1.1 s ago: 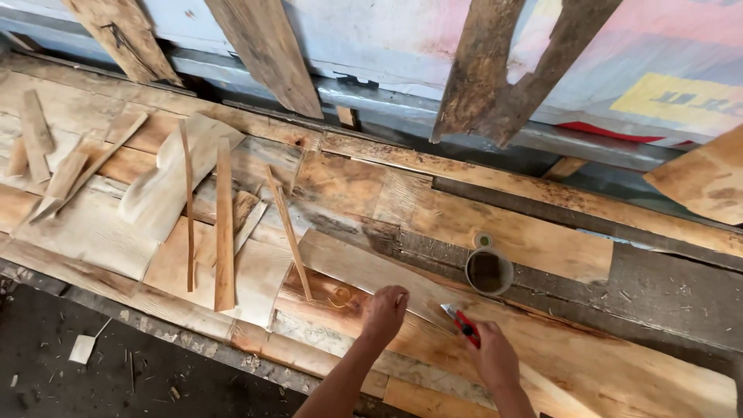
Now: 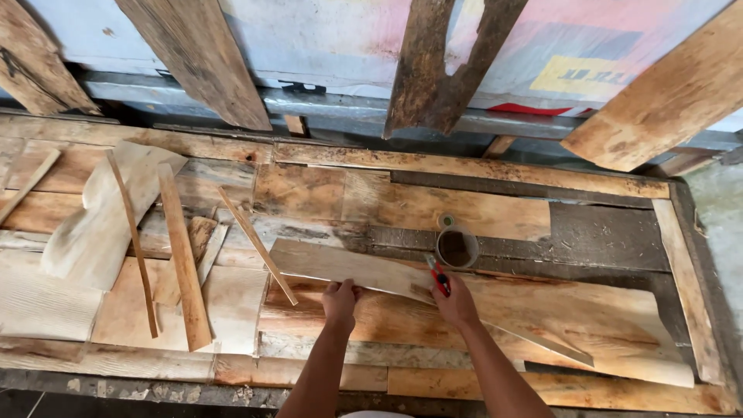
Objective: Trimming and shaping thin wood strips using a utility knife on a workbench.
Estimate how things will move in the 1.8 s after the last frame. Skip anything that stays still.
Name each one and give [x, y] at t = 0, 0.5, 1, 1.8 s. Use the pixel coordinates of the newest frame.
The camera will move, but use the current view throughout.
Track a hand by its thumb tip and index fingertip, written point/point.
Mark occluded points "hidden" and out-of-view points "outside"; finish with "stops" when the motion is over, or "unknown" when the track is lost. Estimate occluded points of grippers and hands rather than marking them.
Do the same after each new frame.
red utility knife: [439, 276] [480, 284] [490, 295] [535, 252]
wide pale wood veneer strip: [358, 272] [376, 267] [385, 265] [470, 204]
left hand: [351, 278]/[349, 283] [354, 278]/[358, 278] [362, 280]/[366, 276] [438, 221]/[440, 221]
right hand: [431, 288]/[439, 278] [462, 290]/[466, 280] [479, 292]/[472, 284] [527, 239]/[524, 239]

